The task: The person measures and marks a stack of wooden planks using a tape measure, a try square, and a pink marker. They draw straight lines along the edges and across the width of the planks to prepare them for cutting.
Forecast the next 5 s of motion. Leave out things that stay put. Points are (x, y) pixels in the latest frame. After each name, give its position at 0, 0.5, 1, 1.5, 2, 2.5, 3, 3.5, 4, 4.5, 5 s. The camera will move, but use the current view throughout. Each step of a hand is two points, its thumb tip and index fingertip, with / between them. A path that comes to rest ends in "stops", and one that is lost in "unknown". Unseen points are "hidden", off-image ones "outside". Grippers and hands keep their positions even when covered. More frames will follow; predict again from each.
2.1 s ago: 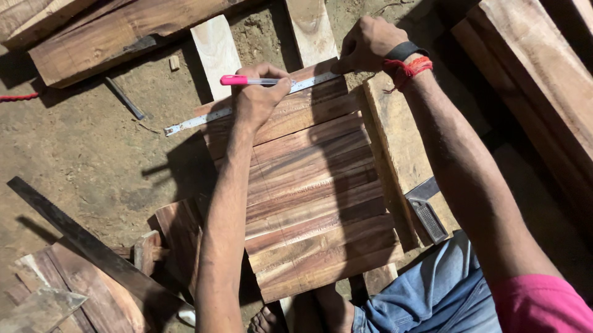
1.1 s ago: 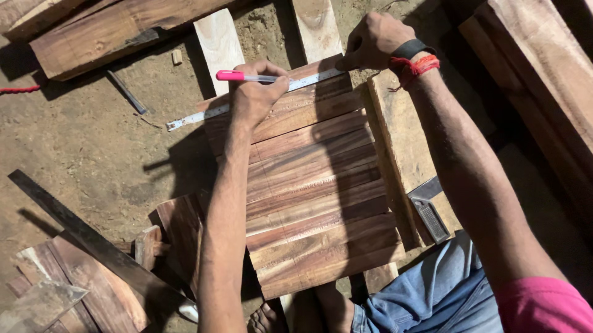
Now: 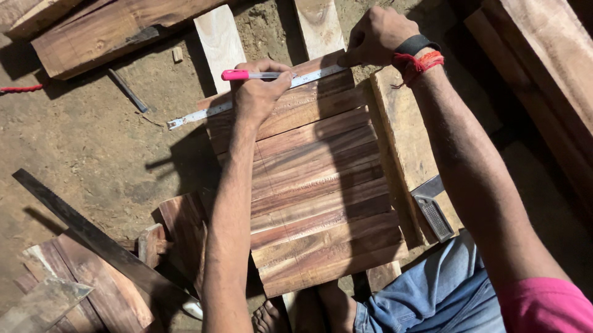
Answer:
pen with pink cap: (255, 75) (250, 69) (151, 266) (231, 329) (231, 311) outside (316, 331) outside (335, 332) outside outside
white tape measure: (307, 78) (306, 76) (441, 99) (470, 152) (499, 203) (500, 208) stops
hand saw with white handle: (109, 251) (109, 251) (109, 251) (146, 293) (163, 290) (140, 318) (325, 246) (342, 225) (341, 219) stops
left hand: (288, 74)/(286, 73) (285, 63)/(284, 62) (141, 229)/(127, 221) (224, 312)/(202, 312) (238, 301)/(205, 305) (220, 319)/(212, 309) (340, 325)/(328, 303) outside/(338, 307) (349, 330)/(338, 303) outside/(341, 306) outside/(340, 313)
right hand: (344, 61)/(357, 48) (343, 56)/(357, 44) (438, 91)/(435, 75) (507, 171)/(519, 160) (497, 216)/(520, 202) (488, 231)/(507, 219) (361, 300)/(353, 288) (366, 281)/(362, 276) (369, 268)/(364, 275) stops

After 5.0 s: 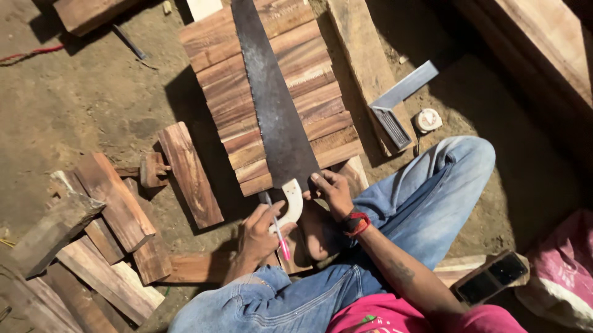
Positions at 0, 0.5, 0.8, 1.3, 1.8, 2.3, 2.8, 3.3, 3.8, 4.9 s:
pen with pink cap: (277, 228) (327, 191) (358, 172) (337, 173) stops
hand saw with white handle: (279, 122) (273, 109) (277, 119) (274, 112) stops
left hand: (292, 226)/(282, 203) (304, 192)/(300, 190) (261, 52)/(258, 32) (240, 1)/outside (242, 5)/outside (243, 5)/outside (245, 7)/outside (248, 12)/outside (271, 73)/outside (272, 72)/outside
right hand: (314, 176)/(312, 184) (316, 187)/(308, 173) (341, 178)/(341, 180) (321, 178)/(320, 181) stops

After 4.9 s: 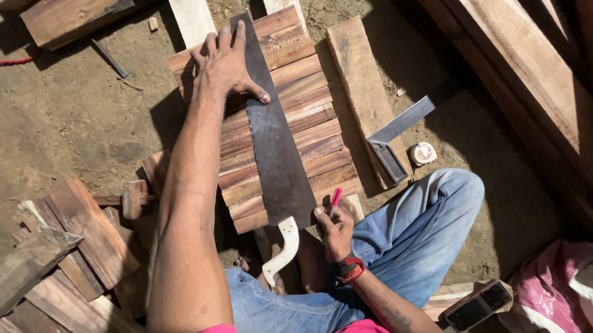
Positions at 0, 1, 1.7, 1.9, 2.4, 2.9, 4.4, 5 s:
pen with pink cap: (335, 203) (398, 169) (269, 26) (279, 44) (298, 105) (320, 167) (309, 120) (327, 190)
left hand: (270, 103)/(239, 19) (270, 104)/(238, 22) (266, 99)/(239, 20) (254, 91)/(240, 16) (271, 102)/(240, 23) stops
right hand: (317, 211)/(317, 215) (373, 170)/(358, 164) (254, 27)/(250, 12) (266, 44)/(261, 33) (290, 106)/(283, 94) (314, 170)/(307, 159) (298, 121)/(291, 110) (314, 196)/(312, 177)

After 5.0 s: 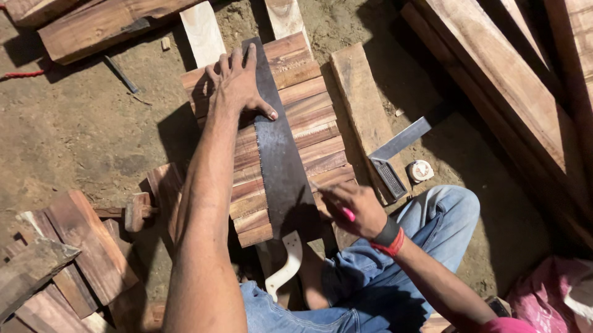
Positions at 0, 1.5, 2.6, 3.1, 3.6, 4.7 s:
pen with pink cap: (335, 203) (337, 221) (341, 219) (343, 219) (346, 229) (342, 161)
right hand: (322, 209)/(321, 191) (331, 223)/(325, 207) (336, 222)/(327, 204) (337, 222)/(329, 206) (339, 231)/(332, 216) (331, 154)/(325, 144)

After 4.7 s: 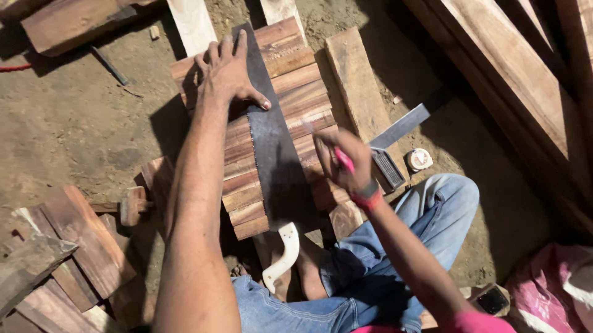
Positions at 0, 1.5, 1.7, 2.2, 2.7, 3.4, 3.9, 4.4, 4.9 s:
pen with pink cap: (335, 150) (336, 214) (338, 215) (354, 241) (326, 207) (347, 163) hidden hidden hidden
hand saw with white handle: (275, 154) (274, 153) (274, 153) (275, 153) (277, 159) (166, 239) (159, 241) (126, 173) (126, 173)
left hand: (270, 109)/(240, 29) (270, 109)/(238, 29) (270, 109)/(239, 29) (271, 108)/(239, 28) (278, 155)/(259, 140) (224, 269)/(211, 262) (194, 276)/(160, 277) (133, 302)/(77, 307) outside
right hand: (324, 143)/(317, 132) (327, 212)/(321, 199) (328, 214)/(322, 201) (347, 241)/(342, 229) (315, 219)/(312, 219) (318, 208)/(313, 197) (575, 221)/(571, 209) (575, 208)/(568, 199) (563, 200)/(558, 190)

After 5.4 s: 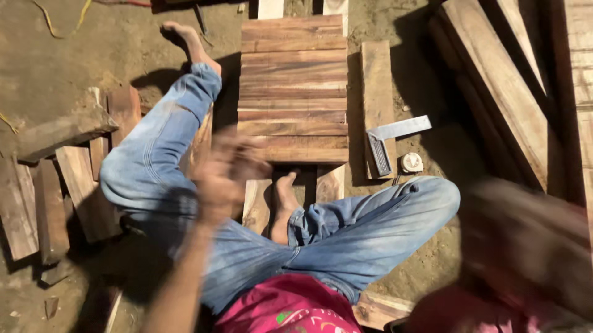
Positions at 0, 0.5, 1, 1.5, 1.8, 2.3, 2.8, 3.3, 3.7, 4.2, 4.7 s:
pen with pink cap: hidden (231, 179) (233, 174) (284, 199) (279, 206) (271, 192) (244, 182) stops
white tape measure: (411, 163) (411, 161) (411, 160) (311, 194) (306, 197) (304, 201) (318, 173) stops
left hand: (254, 174)/(243, 141) (218, 173)/(234, 172) (236, 176)/(244, 174) (302, 208)/(293, 190) (295, 206)/(294, 203) (289, 200)/(286, 195) (267, 179)/(264, 180) stops
right hand: (452, 203)/(450, 190) (381, 167)/(392, 148) (405, 157)/(418, 150) (309, 195)/(316, 179) (302, 207)/(310, 189) (294, 207)/(308, 193) (347, 174)/(356, 169) (351, 176)/(356, 169) (351, 173)/(354, 172) (353, 174)/(359, 172) (349, 173)/(353, 170)

